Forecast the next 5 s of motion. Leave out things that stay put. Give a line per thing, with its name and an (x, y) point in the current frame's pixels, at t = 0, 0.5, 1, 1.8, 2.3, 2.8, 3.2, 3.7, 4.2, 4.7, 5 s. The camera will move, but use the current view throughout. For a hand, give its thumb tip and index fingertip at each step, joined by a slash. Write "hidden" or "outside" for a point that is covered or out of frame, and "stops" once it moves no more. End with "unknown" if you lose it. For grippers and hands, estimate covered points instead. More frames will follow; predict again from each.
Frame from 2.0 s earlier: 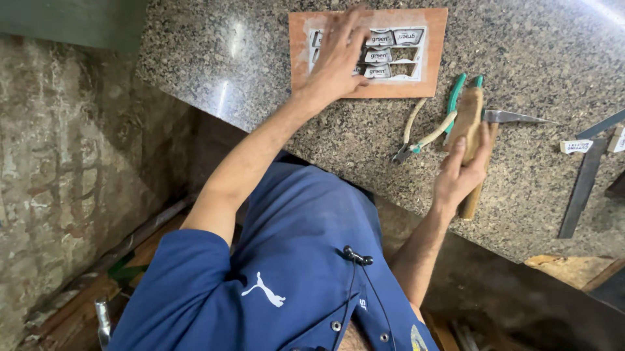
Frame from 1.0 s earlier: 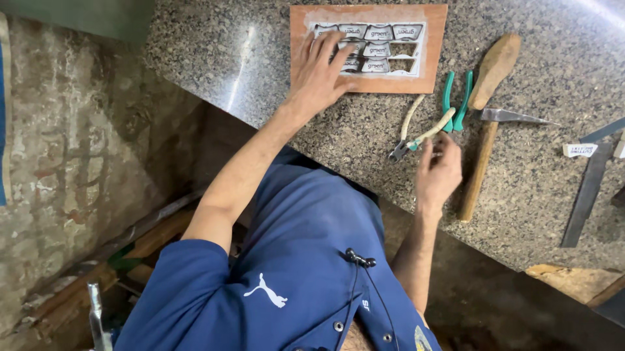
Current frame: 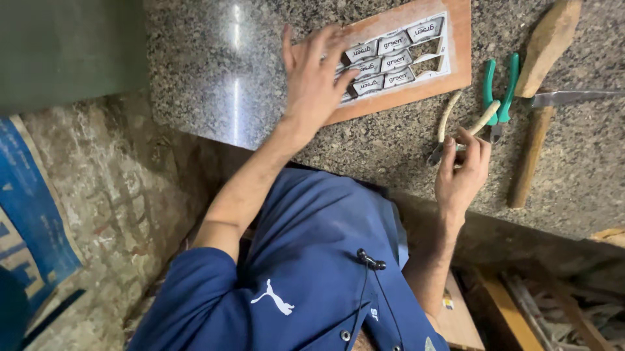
cutting pliers with cream taped handles: (458, 135) (460, 135) (458, 132) (461, 133) (453, 133) (454, 132) (457, 131) (504, 141) (474, 88) (468, 87) (461, 86)
wooden cutting die board with labels: (383, 62) (383, 62) (383, 62) (383, 62) (383, 62) (383, 62) (383, 62) (392, 92) stops
left hand: (361, 73)/(345, 41) (379, 76)/(377, 44) (377, 72)/(375, 42) (362, 75)/(349, 30) (376, 69)/(371, 37) (377, 68)/(371, 36) (379, 39)/(365, 6) (400, 90)/(395, 66) (415, 101)/(399, 84) stops
right hand: (450, 139)/(459, 129) (436, 139)/(453, 129) (445, 142)/(459, 130) (441, 136)/(474, 117) (437, 142)/(458, 128) (438, 141)/(459, 128) (434, 131)/(473, 113) (562, 134)/(548, 96) (535, 89)/(522, 59) (534, 102)/(506, 70) (522, 107)/(500, 70)

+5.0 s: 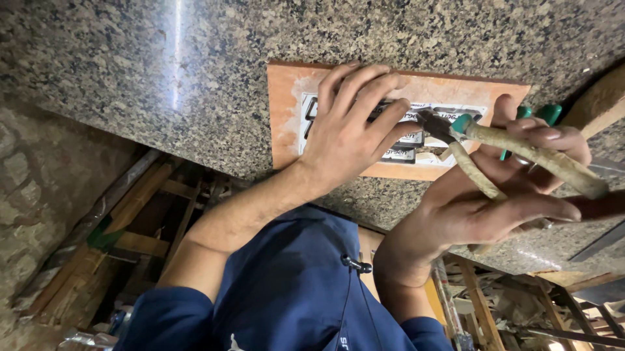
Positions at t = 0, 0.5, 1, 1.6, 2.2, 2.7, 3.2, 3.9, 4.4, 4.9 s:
cutting pliers with cream taped handles: (491, 153) (484, 157) (479, 157) (477, 156) (467, 143) (456, 51) (463, 39) (504, 123) (484, 136) (473, 144)
left hand: (415, 132)/(400, 106) (411, 131)/(397, 110) (411, 131)/(397, 110) (410, 131)/(398, 109) (413, 127)/(397, 109) (416, 116)/(400, 96) (417, 103)/(395, 86) (414, 118)/(399, 91) (415, 126)/(404, 92) (415, 127)/(406, 91)
right hand: (567, 216)/(553, 147) (546, 223)/(529, 157) (539, 225)/(518, 159) (553, 238)/(549, 177) (586, 173)/(543, 146) outside outside (593, 135)/outside (557, 168)/outside (554, 190)/(556, 134)

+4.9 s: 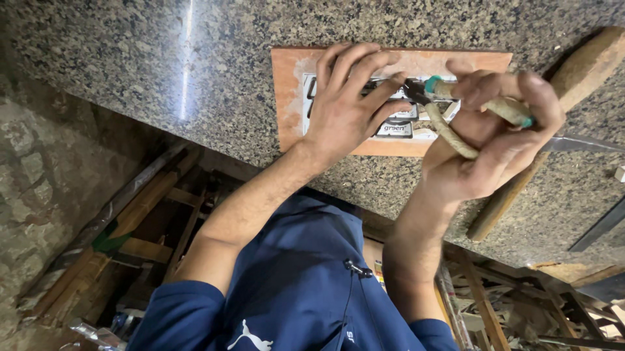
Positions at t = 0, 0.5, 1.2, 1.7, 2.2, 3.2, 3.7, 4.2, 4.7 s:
cutting pliers with cream taped handles: (457, 109) (462, 110) (474, 116) (465, 114) (454, 125) (461, 110) (476, 107) (474, 93) (477, 90)
right hand: (532, 144)/(529, 92) (527, 141)/(543, 110) (540, 153)/outside (529, 149)/(596, 94) (521, 177)/(500, 139) (540, 142)/(574, 84) (579, 132)/outside (578, 95)/outside (569, 91)/outside

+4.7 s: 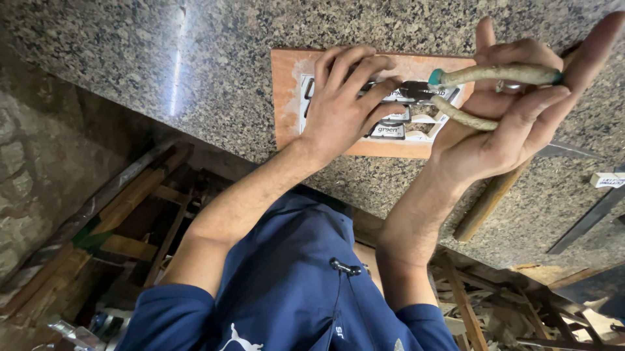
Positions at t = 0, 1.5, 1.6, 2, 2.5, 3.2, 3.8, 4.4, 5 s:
cutting pliers with cream taped handles: (469, 96) hidden (504, 87) (476, 112) (457, 108) (462, 118) (456, 130) (456, 137) (538, 81)
left hand: (402, 112)/(393, 81) (403, 101)/(390, 73) (402, 103)/(390, 75) (402, 109)/(391, 76) (403, 111)/(394, 77) (398, 113)/(392, 79) (398, 112)/(393, 80) (396, 114)/(385, 78) (390, 122)/(383, 79)

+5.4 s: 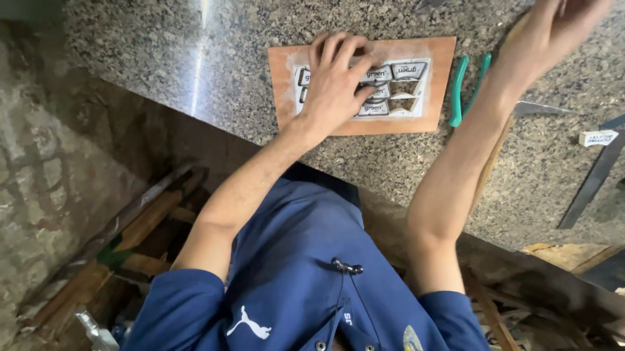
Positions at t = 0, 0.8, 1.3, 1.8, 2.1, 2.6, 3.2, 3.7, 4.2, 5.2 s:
cutting pliers with cream taped handles: (435, 3) (461, 30) stops
hammer with wooden handle: (497, 151) (513, 140) (516, 148) (516, 148) (516, 148) (522, 132) (523, 144) (529, 154) stops
small white block with printed label: (598, 138) (598, 138) (598, 138) (598, 138) (598, 138) (598, 138) (598, 138) (598, 138) (592, 129) (419, 157)
wooden cutting die board with labels: (361, 87) (360, 84) (387, 82) (387, 82) (387, 82) (387, 82) (387, 82) (405, 92) stops
left hand: (372, 93)/(375, 61) (341, 63)/(338, 16) (328, 101)/(328, 34) (342, 121)/(361, 59) (359, 101)/(385, 35) (370, 50)/outside (360, 54)/(377, 22) (351, 108)/(367, 82) (369, 119)/(381, 99) (407, 149)/(408, 121)
right hand: outside (496, 130)/(528, 118) (435, 158)/(454, 150) (433, 166)/(449, 160) (440, 163)/(451, 158) (500, 165)/(524, 156) (503, 174)/(529, 165) (571, 160)/(591, 148) (575, 130)/(594, 123) (422, 154)/(433, 130)

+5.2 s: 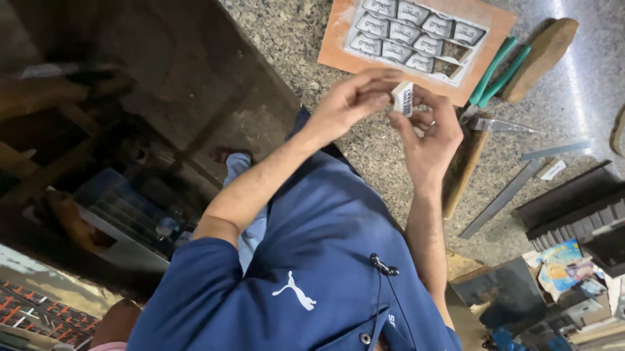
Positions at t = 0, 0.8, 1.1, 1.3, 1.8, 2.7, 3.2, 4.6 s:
small white block with printed label: (403, 98) (381, 85) (385, 74) (397, 84) (409, 109) (407, 78) (417, 17) (382, 3)
left hand: (385, 100)/(397, 74) (383, 88)/(392, 66) (377, 79)/(382, 58) (352, 44)/(357, 26) (353, 22)/(353, 10) (350, 27)/(360, 6) (360, 30)/(362, 11) (364, 33)/(364, 14)
right hand: (394, 114)/(416, 91) (368, 118)/(391, 69) (387, 98)/(401, 61) (396, 103)/(412, 71) (400, 123)/(418, 96) (411, 94)/(424, 74) (430, 41)/(434, 17) (393, 27)/(390, 22)

